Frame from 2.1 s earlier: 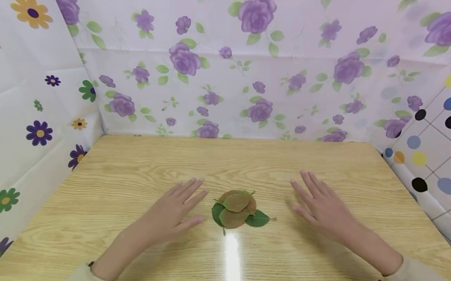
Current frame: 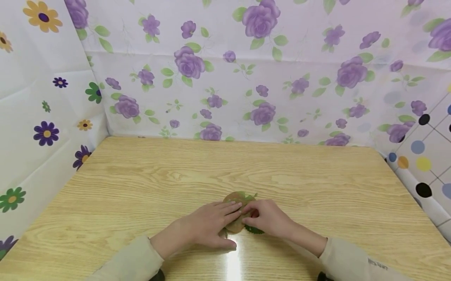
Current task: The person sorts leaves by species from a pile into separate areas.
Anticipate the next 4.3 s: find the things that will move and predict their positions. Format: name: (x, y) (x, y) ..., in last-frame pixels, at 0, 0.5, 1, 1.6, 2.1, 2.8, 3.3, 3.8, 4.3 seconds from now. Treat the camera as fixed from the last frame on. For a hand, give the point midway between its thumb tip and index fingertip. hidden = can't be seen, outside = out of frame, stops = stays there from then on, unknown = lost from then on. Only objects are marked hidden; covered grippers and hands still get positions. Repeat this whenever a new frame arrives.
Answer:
brown leaf: (237, 225) (237, 225) (244, 222) (264, 185) (281, 176) (298, 169) (298, 167) stops
left hand: (237, 225) (236, 224) (237, 222) (236, 224) (236, 219) (234, 215) stops
right hand: (239, 216) (239, 215) (248, 209) (267, 178) (283, 166) (296, 158) stops

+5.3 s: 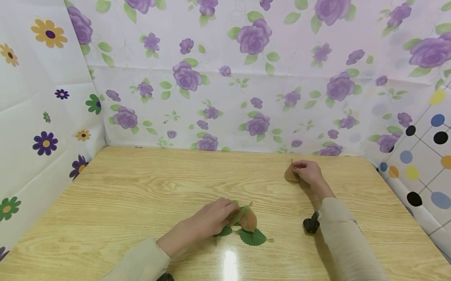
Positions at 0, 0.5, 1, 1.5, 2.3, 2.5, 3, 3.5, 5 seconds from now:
brown leaf: (235, 212) (234, 213) (229, 213) (230, 208) (264, 173) (268, 172) (274, 172) (275, 172) (278, 173)
left hand: (231, 214) (232, 212) (229, 212) (231, 197) (257, 169) (261, 168) (265, 168) (266, 169) (271, 162)

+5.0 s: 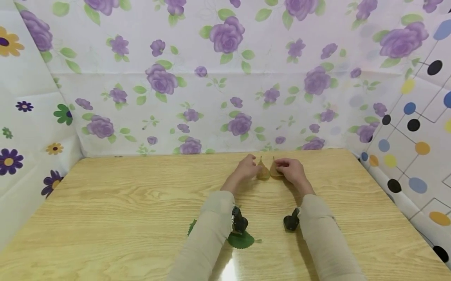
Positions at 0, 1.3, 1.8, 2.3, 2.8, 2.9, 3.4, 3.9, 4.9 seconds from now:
left hand: (255, 161) (212, 214) (209, 224) stops

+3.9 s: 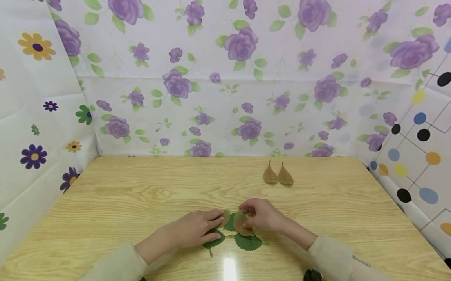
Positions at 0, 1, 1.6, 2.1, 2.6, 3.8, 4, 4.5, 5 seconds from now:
reddish-brown leaf: (242, 222) (242, 222) (243, 212) (248, 193) (279, 169) (299, 176) stops
left hand: (220, 224) (220, 223) (220, 221) (218, 220) (218, 220) (218, 218) (218, 218) (217, 211) (215, 204)
right hand: (238, 215) (241, 213) (244, 204) (248, 183) (277, 160) (298, 170) stops

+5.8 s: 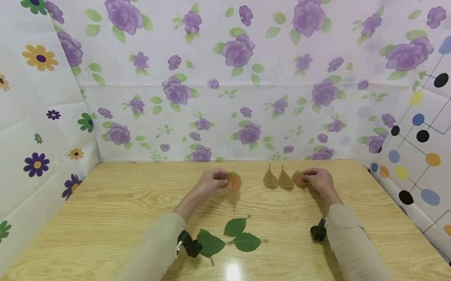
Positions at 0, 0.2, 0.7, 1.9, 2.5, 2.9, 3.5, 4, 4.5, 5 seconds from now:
reddish-brown leaf: (233, 186) (239, 182) (253, 177) stops
left hand: (226, 178) (231, 174) (246, 173) (246, 174) (247, 172) (247, 172) (240, 173) (231, 190) (213, 223) (205, 245)

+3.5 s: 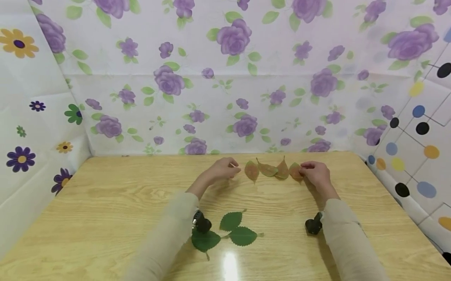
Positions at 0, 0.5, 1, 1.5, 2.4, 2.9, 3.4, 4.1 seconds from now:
left hand: (236, 167) (227, 185) (209, 218) (200, 241) (199, 243) (199, 241) (202, 239) (203, 234)
right hand: (296, 166) (296, 167) (296, 166) (297, 167) (270, 172) (237, 224) (233, 232) (232, 231)

